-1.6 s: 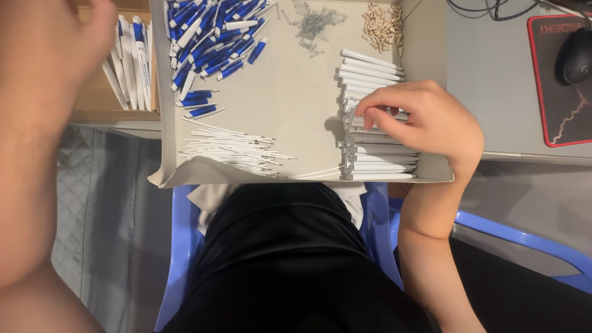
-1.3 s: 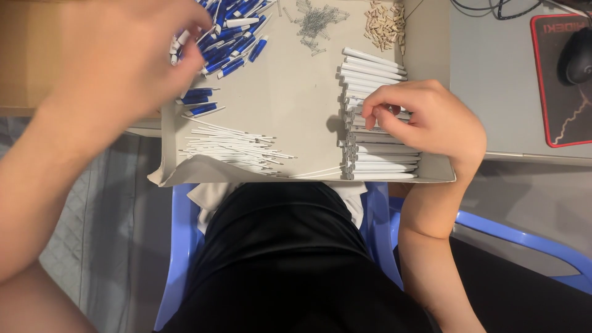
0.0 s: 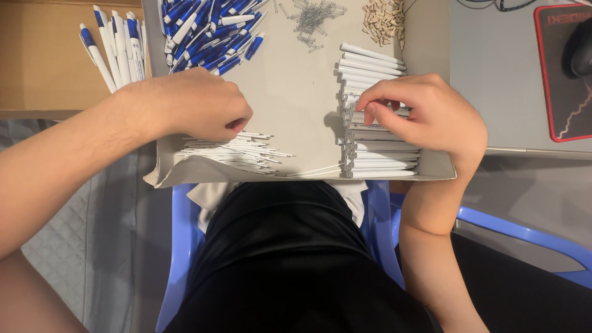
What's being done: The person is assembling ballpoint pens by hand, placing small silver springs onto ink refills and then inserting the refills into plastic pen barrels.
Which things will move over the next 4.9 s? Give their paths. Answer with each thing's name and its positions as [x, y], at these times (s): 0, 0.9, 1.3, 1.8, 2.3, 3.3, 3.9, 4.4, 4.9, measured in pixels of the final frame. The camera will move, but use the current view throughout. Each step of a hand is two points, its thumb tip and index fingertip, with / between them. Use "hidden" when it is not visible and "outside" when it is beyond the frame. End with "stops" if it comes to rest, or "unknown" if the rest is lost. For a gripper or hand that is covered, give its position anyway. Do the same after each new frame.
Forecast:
left hand: [219, 119]/[216, 134] [346, 128]/[347, 126] [284, 17]/[287, 20] [313, 42]/[315, 44] [309, 41]/[308, 45] [315, 51]/[312, 56] [311, 46]/[315, 56] [345, 73]/[343, 71] [360, 92]/[365, 91]
right hand: [376, 105]/[362, 113] [362, 116]/[360, 118] [362, 116]/[361, 119] [363, 117]/[365, 121] [363, 118]/[365, 122] [364, 117]/[367, 120] [364, 118]/[369, 119] [366, 114]/[373, 113] [366, 108]/[376, 107]

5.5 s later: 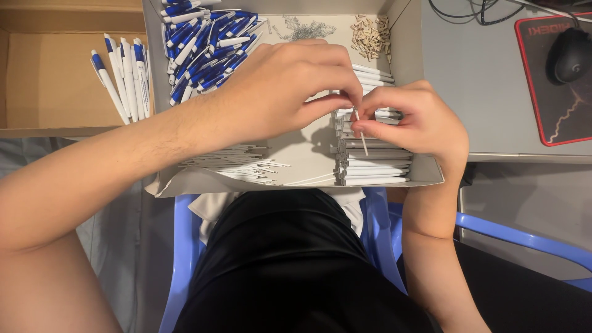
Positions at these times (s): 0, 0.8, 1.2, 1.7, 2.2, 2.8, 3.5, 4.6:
thin white ink refill: [361, 131] [363, 132] [367, 122] [374, 107] [366, 109] [363, 108] [358, 79] [316, 82]
small silver spring: [356, 110] [355, 117] [353, 111] [351, 105] [341, 108] [336, 107] [327, 80] [311, 76]
left hand: [349, 103]/[355, 105] [351, 116]/[354, 114] [358, 140]/[358, 137] [257, 304]/[216, 289] [245, 164]/[225, 173] [209, 120]/[205, 123] [272, 98]/[281, 95] [319, 87]/[316, 83]
right hand: [354, 126]/[362, 123] [355, 127]/[362, 123] [368, 107]/[367, 111] [365, 104]/[355, 110] [353, 106]/[348, 113] [348, 106]/[341, 111] [342, 79]/[337, 83] [320, 98]/[316, 96]

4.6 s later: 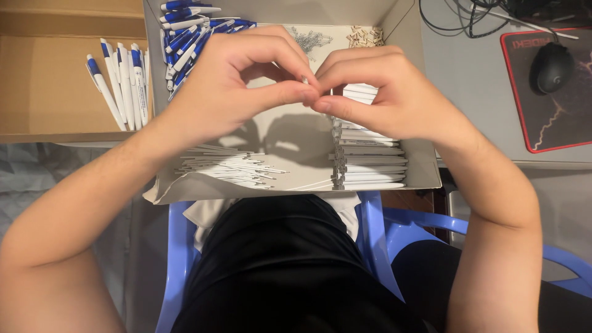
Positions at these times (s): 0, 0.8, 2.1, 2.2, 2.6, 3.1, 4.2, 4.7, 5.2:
thin white ink refill: [312, 87] [270, 67] [283, 94] [284, 92] [289, 70] [294, 50] hidden hidden hidden
white plastic pen barrel: hidden [349, 74] [325, 95] [325, 94] [308, 103] [293, 110] [295, 118] stops
small silver spring: [306, 81] [277, 64] hidden hidden hidden hidden hidden hidden hidden
left hand: [314, 92]/[311, 88] [266, 68]/[276, 75] [279, 99]/[285, 100] [279, 96]/[285, 93] [309, 74]/[320, 63] [229, 10]/[206, 20] [229, 87]/[223, 81] [229, 98]/[212, 90] [246, 76]/[237, 74]
right hand: [315, 103]/[311, 101] [352, 69]/[347, 73] [319, 100]/[313, 93] [316, 100]/[310, 91] [309, 98]/[292, 88] [296, 110]/[293, 102] [301, 121]/[294, 117] [300, 123]/[290, 121] [300, 126]/[290, 121]

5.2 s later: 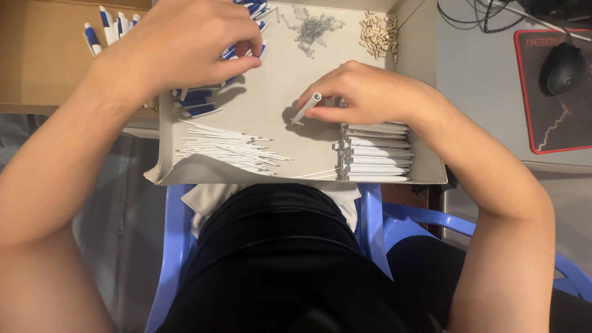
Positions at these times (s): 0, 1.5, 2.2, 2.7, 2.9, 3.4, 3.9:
small beige pen click piece: hidden hidden hidden hidden [316, 82] [307, 102] hidden
left hand: [254, 62]/[245, 59] [294, 94]/[313, 92] [299, 101]/[307, 99] [302, 107]/[306, 104] [303, 110]/[305, 106] [305, 111]/[299, 109] [294, 102]/[301, 86]
right hand: [308, 117]/[298, 111] [373, 31]/[374, 36] [378, 36]/[379, 38] [347, 43]/[339, 43] [327, 85]/[319, 85] [316, 102]/[313, 101] [313, 92]/[308, 93]

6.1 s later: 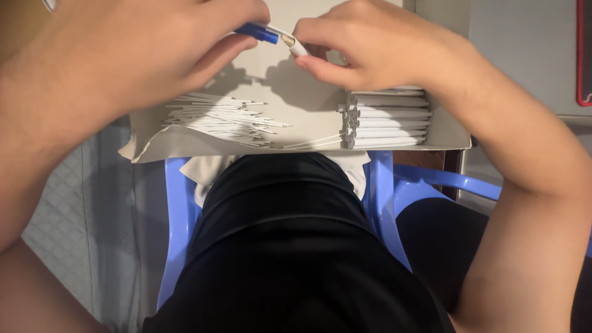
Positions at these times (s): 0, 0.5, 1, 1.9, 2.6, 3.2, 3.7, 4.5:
white plastic pen barrel: [300, 51] [299, 54] [300, 54] [320, 40] [315, 41] [311, 26] [326, 37] [322, 40]
blue and white pen top with clip: [258, 32] [262, 37] [264, 40] [264, 46] hidden hidden hidden [258, 44]
left hand: [241, 33]/[224, 30] [247, 36]/[228, 31] [253, 40]/[220, 38] [274, 55]/[276, 46] [299, 62]/[302, 35] [261, 34]/[251, 62] [278, 44]/[273, 58] [280, 55]/[284, 31]
right hand: [303, 59]/[324, 62] [302, 64]/[321, 62] [302, 64]/[323, 62] [299, 49]/[320, 51] [318, 13]/[325, 38] [372, 33]/[360, 4] [360, 39]/[357, 33] [362, 40]/[360, 41]

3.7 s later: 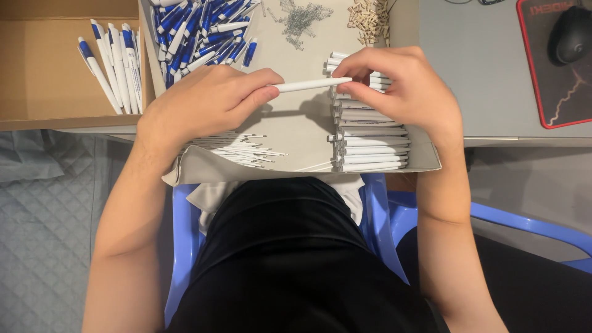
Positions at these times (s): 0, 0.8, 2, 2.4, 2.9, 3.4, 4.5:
left hand: [272, 91]/[269, 101] [275, 99]/[277, 80] [272, 88]/[268, 93] [276, 95]/[273, 87] [278, 99]/[275, 86] [277, 96]/[274, 92] [278, 103]/[275, 88]
right hand: [340, 85]/[337, 80] [342, 86]/[340, 86] [345, 88]/[342, 86] [344, 87]/[342, 90] [343, 86]/[343, 99] [344, 84]/[347, 107] [341, 90]/[342, 96]

